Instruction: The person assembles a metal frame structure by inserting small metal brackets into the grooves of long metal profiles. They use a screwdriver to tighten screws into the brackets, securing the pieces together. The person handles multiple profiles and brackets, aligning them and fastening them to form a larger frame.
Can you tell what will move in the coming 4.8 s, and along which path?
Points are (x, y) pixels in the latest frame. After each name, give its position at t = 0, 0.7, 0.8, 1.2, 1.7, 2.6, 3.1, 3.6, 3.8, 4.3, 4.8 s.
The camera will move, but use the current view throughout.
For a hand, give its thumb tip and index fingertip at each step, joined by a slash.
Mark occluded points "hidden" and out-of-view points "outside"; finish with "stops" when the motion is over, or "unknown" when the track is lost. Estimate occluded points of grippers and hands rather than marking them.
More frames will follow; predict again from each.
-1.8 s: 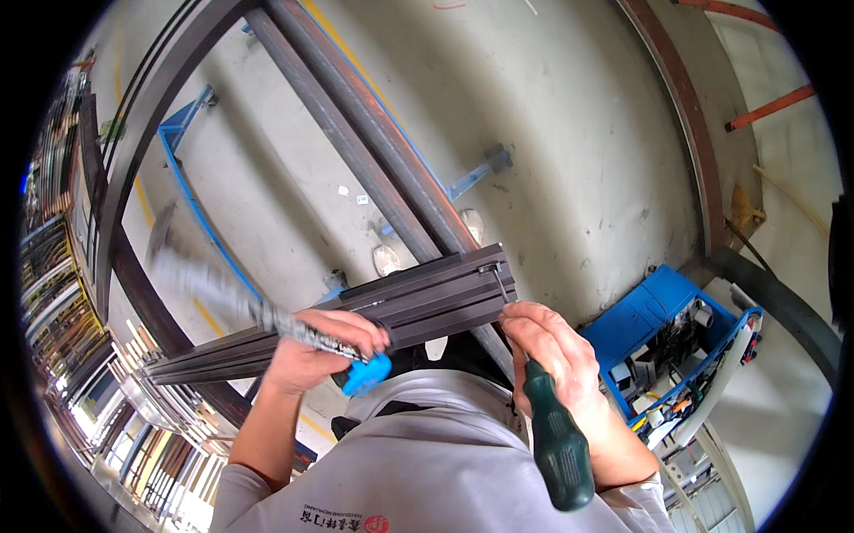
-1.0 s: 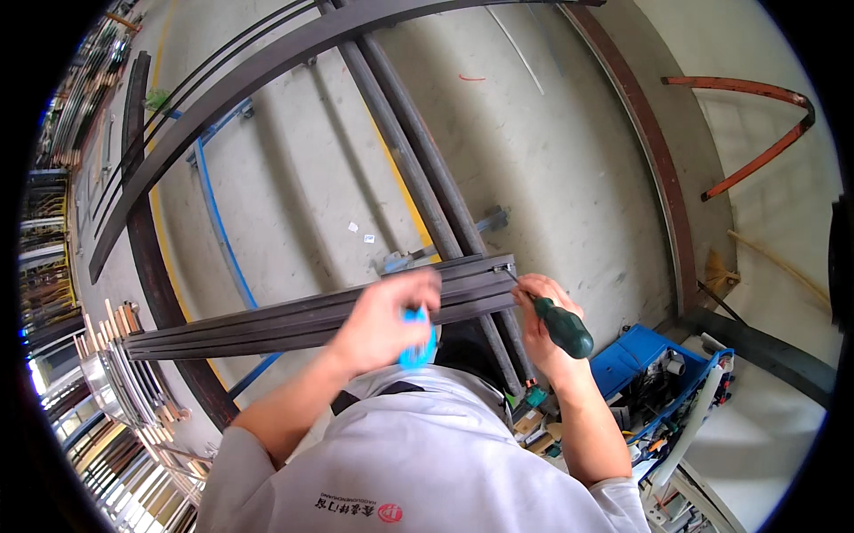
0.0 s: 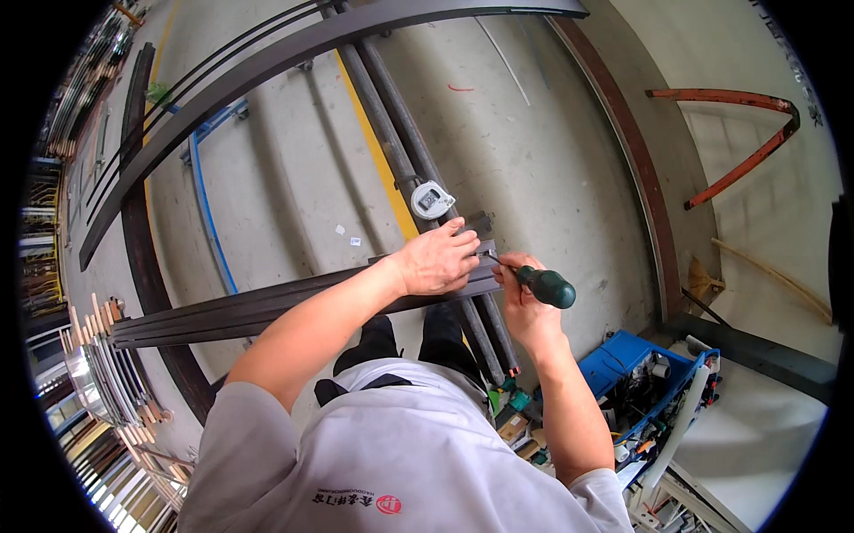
green-handled screwdriver: (536, 281) (532, 272) (531, 276) (540, 280) (550, 263) (530, 227) (535, 264) (528, 269) (526, 262) (530, 266) (536, 262)
dark grey grooved metal profile: (294, 301) (295, 301) (295, 299) (292, 301) (290, 304) (283, 307) (282, 307) (278, 305) stops
right hand: (505, 271)/(503, 263) (502, 261)/(504, 260) (500, 261)/(506, 260) (502, 263)/(505, 259) (503, 257)/(512, 251) (519, 228)/(532, 201) (552, 290)/(566, 269) (536, 289)/(533, 262) (526, 286)/(533, 257) (529, 283)/(538, 254) (534, 280)/(542, 248)

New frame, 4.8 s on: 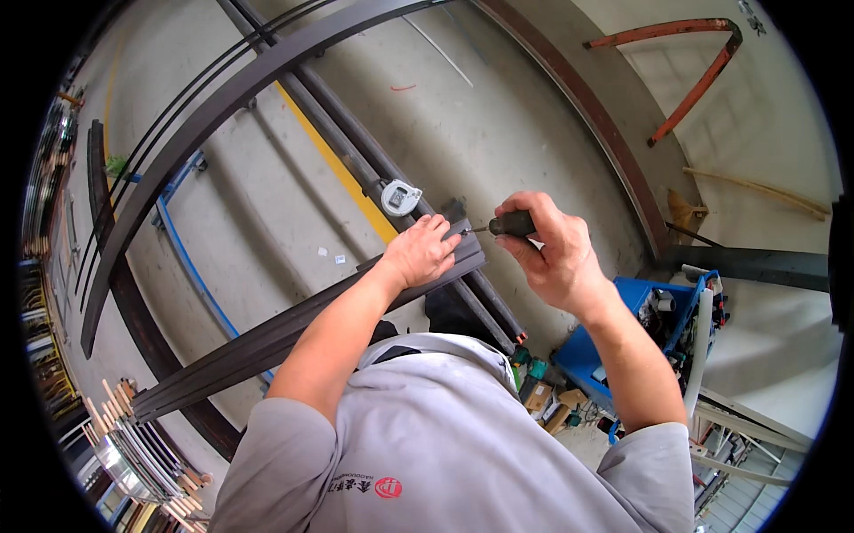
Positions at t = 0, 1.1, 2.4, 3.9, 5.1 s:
green-handled screwdriver: (507, 224) (521, 224) (505, 229) (511, 225) (482, 213)
left hand: (450, 258)/(456, 237) (446, 258)/(449, 238) (449, 258)/(450, 241) (464, 251)/(463, 235) (316, 308)/(310, 298)
right hand: (510, 241)/(509, 209) (518, 236)/(529, 208) (507, 246)/(501, 210) (519, 232)/(521, 209) (480, 229)/(473, 214)

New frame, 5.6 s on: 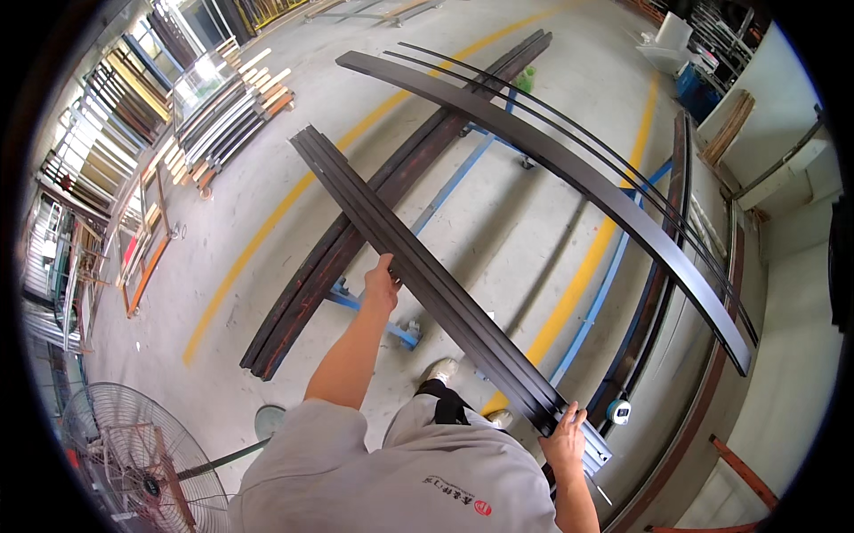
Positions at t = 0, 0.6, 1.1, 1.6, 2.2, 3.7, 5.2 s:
blue and silver tape measure: (619, 412) (619, 412) (619, 412) (612, 399) (393, 458) (320, 339) (344, 341)
dark grey grooved metal profile: (427, 282) (420, 322) (464, 402) (405, 362) stops
left hand: (389, 253)/(396, 256) (413, 333)/(420, 325) (425, 392)/(428, 395) (407, 419)/(403, 427) (420, 428)/(438, 419) (249, 288)/(254, 282) (273, 284)/(280, 286)
right hand: (541, 443)/(579, 406) (591, 485)/(617, 453) (611, 488)/(627, 462) (601, 416)/(622, 389) (406, 467)/(426, 423) (338, 353)/(355, 347) (362, 352)/(378, 355)

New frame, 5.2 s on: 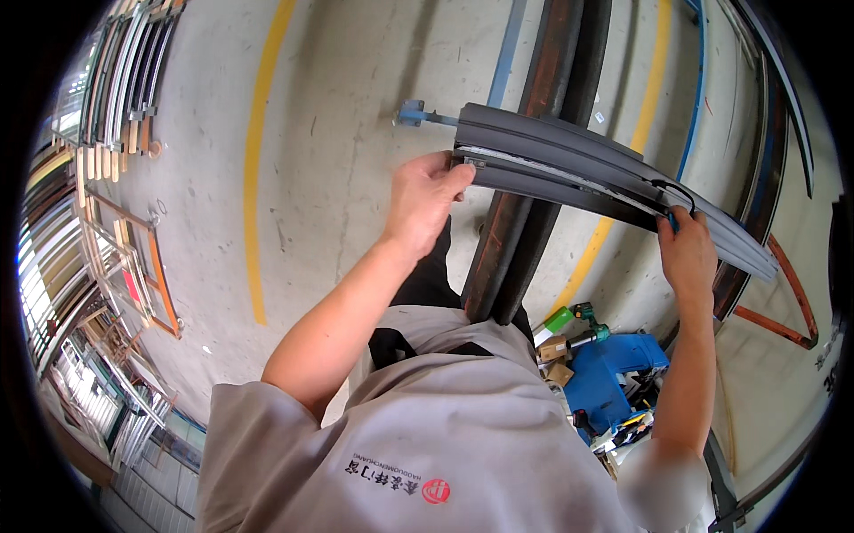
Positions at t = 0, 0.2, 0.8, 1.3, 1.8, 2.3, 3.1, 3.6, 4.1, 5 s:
dark grey grooved metal profile: (621, 184) (621, 184) (621, 184) (621, 184) (621, 184) (621, 184) (621, 184) (621, 184) (628, 200) (623, 179)
right hand: (665, 219)/(675, 214) (667, 220)/(677, 213) (672, 223)/(679, 211) (672, 226)/(679, 213) (672, 226)/(680, 214) (672, 227)/(680, 214) (672, 229)/(680, 215) (671, 228)/(679, 214) (654, 215)/(672, 197) (724, 392)/(744, 383)

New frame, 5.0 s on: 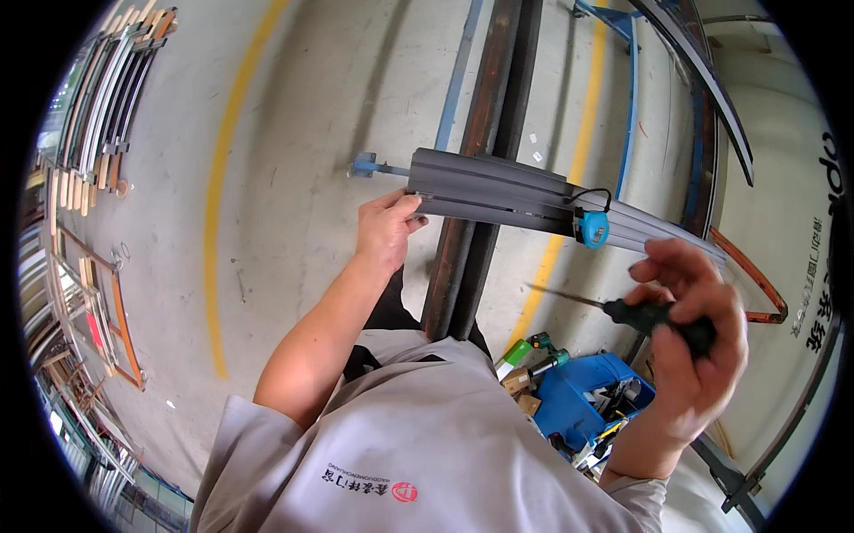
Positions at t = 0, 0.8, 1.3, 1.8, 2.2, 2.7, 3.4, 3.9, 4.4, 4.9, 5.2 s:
green-handled screwdriver: (640, 314) (503, 236) (484, 237) (521, 188) (559, 183) (515, 223) (504, 193) (501, 205) (497, 238) (503, 210) (502, 203)
dark grey grooved metal profile: (558, 205) (521, 186) (504, 183) (525, 194) (529, 195) (493, 180) (429, 152) (432, 166) (445, 202) (516, 201) (514, 190)
right hand: (654, 315)/(667, 300) (522, 243)/(531, 236) (516, 243)/(515, 240) (559, 161)/(561, 140) (619, 146)/(618, 138) (536, 225)/(535, 195) (505, 244)/(472, 216) (511, 246)/(479, 217) (513, 247)/(483, 222) stops

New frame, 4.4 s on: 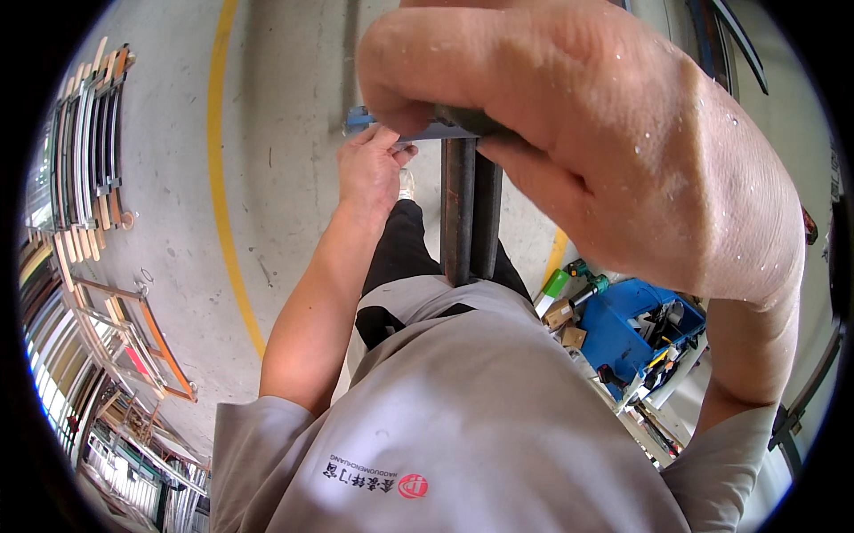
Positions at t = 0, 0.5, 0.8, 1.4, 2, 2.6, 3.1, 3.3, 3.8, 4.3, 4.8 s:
green-handled screwdriver: (467, 120) (466, 81) (462, 71) (459, 78) (456, 99) (473, 113) (476, 112) (466, 101) (481, 72) (472, 66) (419, 112)
dark grey grooved metal profile: (438, 129) (519, 114) (513, 102) (513, 107) (529, 118) (459, 128) (435, 103) (431, 100) (439, 103) (438, 103) (418, 105)
right hand: (498, 132)/(436, 98) (499, 133)/(440, 100) (497, 132)/(439, 98) (495, 135)/(438, 99) (483, 130)/(424, 94) (478, 127)/(429, 83) (455, 139)/(442, 73) (443, 137)/(447, 65) (435, 127)/(442, 43) (429, 127)/(426, 43) (415, 142)/(371, 66)

